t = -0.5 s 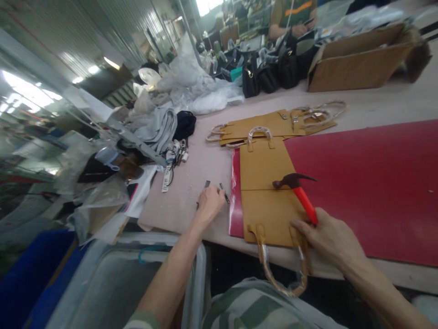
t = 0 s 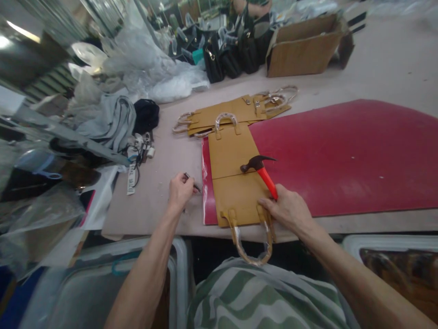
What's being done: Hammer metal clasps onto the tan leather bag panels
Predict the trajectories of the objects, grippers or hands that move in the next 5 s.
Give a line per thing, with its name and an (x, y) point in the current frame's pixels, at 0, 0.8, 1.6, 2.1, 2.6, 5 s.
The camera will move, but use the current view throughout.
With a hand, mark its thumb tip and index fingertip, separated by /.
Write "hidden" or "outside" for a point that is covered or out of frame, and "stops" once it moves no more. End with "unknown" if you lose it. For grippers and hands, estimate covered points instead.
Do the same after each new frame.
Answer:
red-handled claw hammer: (273, 190) (274, 192) (280, 197) (313, 222) outside hidden
tan leather bag panel with handles: (236, 175) (236, 173) (237, 176) (237, 176) (237, 176) (173, 231)
thin round metal punch: (192, 184) (236, 202) (245, 210) (248, 209) (248, 205) (194, 195)
left hand: (195, 179)/(196, 182) (240, 198)/(239, 201) (246, 210)/(249, 210) (245, 211)/(251, 211) (246, 210)/(251, 210) (68, 308)/(77, 296)
right hand: (263, 199)/(272, 197) (263, 199)/(273, 197) (275, 189)/(280, 201) (315, 237)/(328, 248) (338, 244)/(339, 256) unknown

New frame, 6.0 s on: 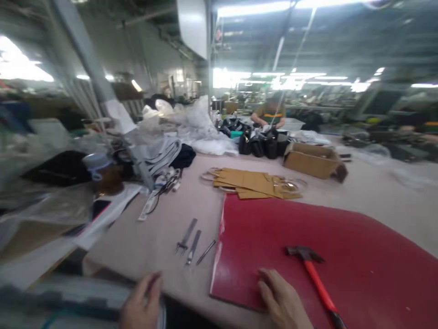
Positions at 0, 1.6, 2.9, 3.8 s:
tan leather bag panel with handles: (250, 181) (267, 197) (251, 233) (253, 230)
left hand: (173, 266)/(176, 262) (261, 238)/(266, 244) outside (187, 242)/(184, 241)

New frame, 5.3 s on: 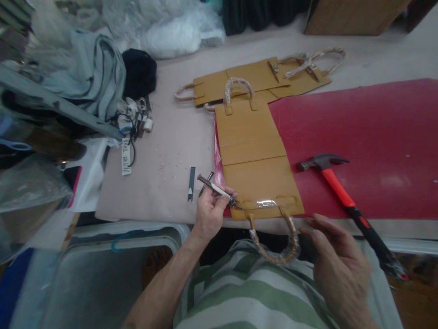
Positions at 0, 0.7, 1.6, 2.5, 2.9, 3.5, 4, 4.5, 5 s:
tan leather bag panel with handles: (253, 160) (271, 189) (275, 178) (270, 176) (269, 175) (266, 175) (263, 166) (258, 163) (255, 159)
two-pronged metal punch with crossbar: (217, 189) (222, 196) (223, 197) (221, 196) (221, 195) (230, 194) (227, 179) (224, 177) (226, 181)
left hand: (231, 193)/(228, 191) (239, 208)/(230, 202) (237, 210)/(230, 200) (235, 209)/(230, 201) (237, 209)/(231, 201) (244, 210)/(243, 205) (239, 196)/(240, 192) (236, 192)/(235, 187) (233, 192)/(234, 187)
right hand: (310, 229)/(310, 221) (249, 238)/(243, 226) (253, 236)/(251, 230) (251, 234)/(249, 229) (251, 235)/(247, 225) (250, 233)/(250, 229) (247, 220)/(242, 212) (248, 218)/(245, 215) (243, 209)/(242, 214)

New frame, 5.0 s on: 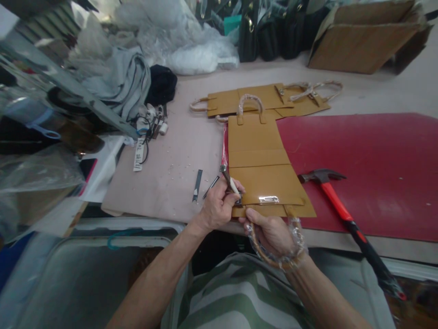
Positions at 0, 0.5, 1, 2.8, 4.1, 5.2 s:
red-handled claw hammer: (342, 210) (342, 210) (342, 210) (336, 239) (360, 209) (360, 209)
two-pronged metal punch with crossbar: (231, 184) (238, 196) (238, 192) (241, 202) (267, 188) (271, 183)
left hand: (238, 192)/(240, 189) (240, 203)/(245, 199) (240, 201)/(245, 198) (242, 205)/(248, 203) (278, 198)/(276, 193) (285, 194)/(281, 192)
right hand: (247, 209)/(244, 215) (252, 232)/(244, 227) (298, 253)/(292, 249) (347, 260)/(362, 262) (286, 241)/(280, 237) (289, 217)/(277, 220)

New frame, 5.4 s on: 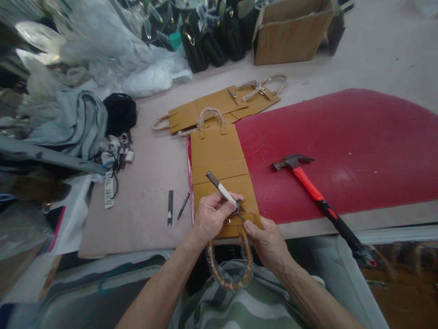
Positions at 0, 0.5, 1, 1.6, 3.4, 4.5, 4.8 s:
red-handled claw hammer: (315, 193) (315, 193) (315, 193) (315, 193) (411, 269) (306, 192) (306, 192)
two-pronged metal punch with crossbar: (226, 193) (227, 192) (233, 198) (240, 205) (249, 214) (177, 182) (148, 202)
left hand: (237, 201)/(239, 198) (240, 200)/(241, 197) (242, 206)/(244, 201) (244, 210)/(248, 205) (249, 217)/(251, 218) (187, 182)/(192, 186) (150, 205)/(152, 212)
right hand: (244, 222)/(239, 222) (245, 227)/(242, 228) (245, 225)/(243, 228) (249, 235)/(248, 241) (412, 312)/(407, 299) (254, 219)/(249, 208) (250, 215)/(245, 212)

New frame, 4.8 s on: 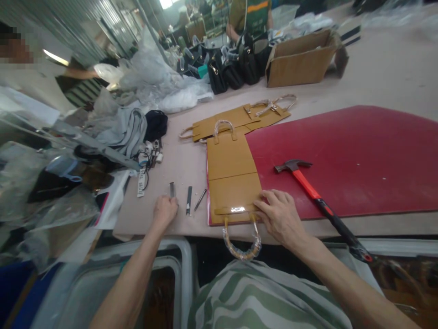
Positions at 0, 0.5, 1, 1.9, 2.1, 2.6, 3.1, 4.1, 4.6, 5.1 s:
flat dark metal chisel: (189, 200) (189, 200) (189, 200) (188, 196) (188, 196) (186, 196) (218, 200) (221, 211) (222, 214) (223, 210)
left hand: (173, 197)/(174, 204) (221, 215)/(225, 215) (214, 220)/(221, 223) (186, 201)/(188, 201) (191, 200)/(188, 201) (190, 196)/(187, 198) (222, 202)/(219, 197) (225, 213)/(225, 207) (226, 216)/(228, 208) (226, 212)/(229, 206)
right hand: (259, 209)/(254, 207) (257, 212)/(252, 213) (264, 211)/(253, 215) (250, 210)/(244, 198) (246, 218)/(242, 198) (245, 220)/(238, 196) stops

